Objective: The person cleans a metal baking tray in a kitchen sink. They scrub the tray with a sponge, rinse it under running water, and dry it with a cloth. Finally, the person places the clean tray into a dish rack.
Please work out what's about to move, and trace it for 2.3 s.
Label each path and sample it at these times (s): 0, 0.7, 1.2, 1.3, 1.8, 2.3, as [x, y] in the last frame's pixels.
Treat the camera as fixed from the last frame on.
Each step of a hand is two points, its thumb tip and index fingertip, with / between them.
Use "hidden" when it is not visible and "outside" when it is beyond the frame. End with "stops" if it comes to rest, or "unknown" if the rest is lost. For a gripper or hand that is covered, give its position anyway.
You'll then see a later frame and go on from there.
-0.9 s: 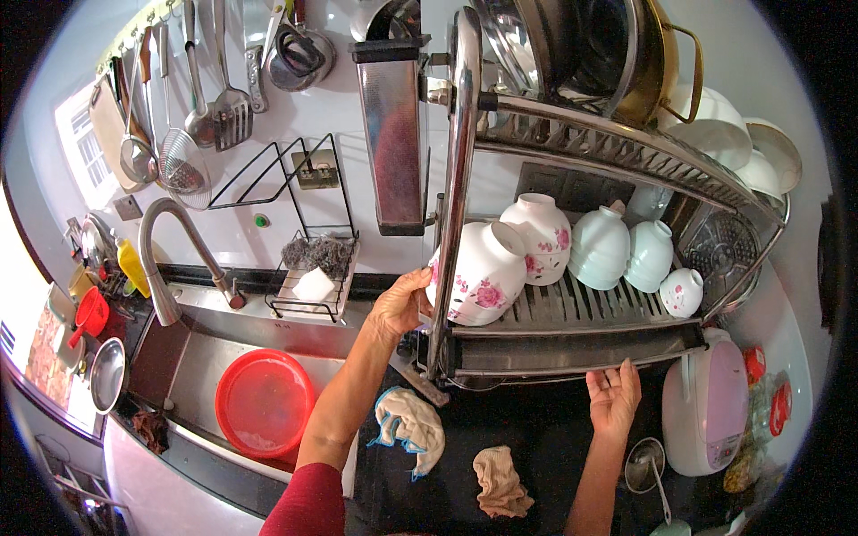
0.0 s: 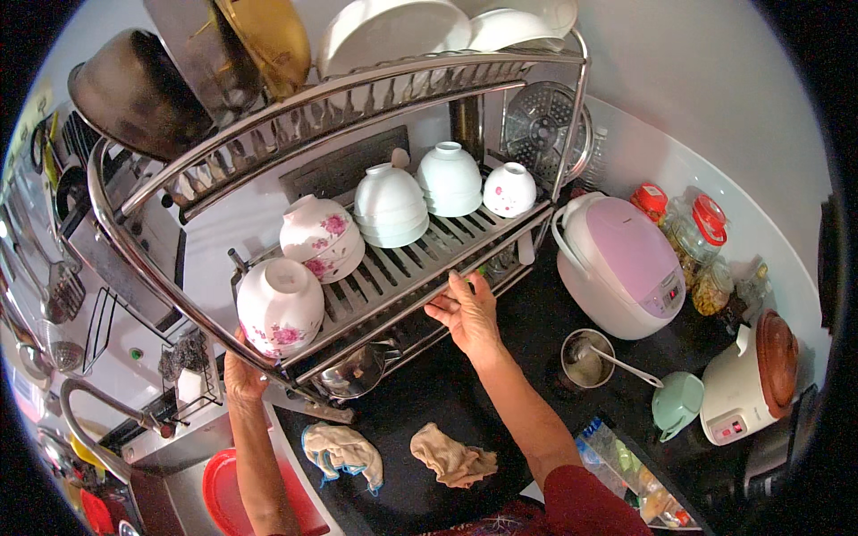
left hand: [239, 328]/[254, 313] [252, 324]/[264, 321] [253, 327]/[264, 327] [253, 327]/[263, 326] [245, 335]/[258, 328] [318, 425]/[318, 423]
right hand: [455, 274]/[457, 275] [365, 347]/[356, 331] [352, 350]/[343, 321] [331, 339]/[319, 295] [318, 332]/[315, 284] [440, 460]/[428, 446]

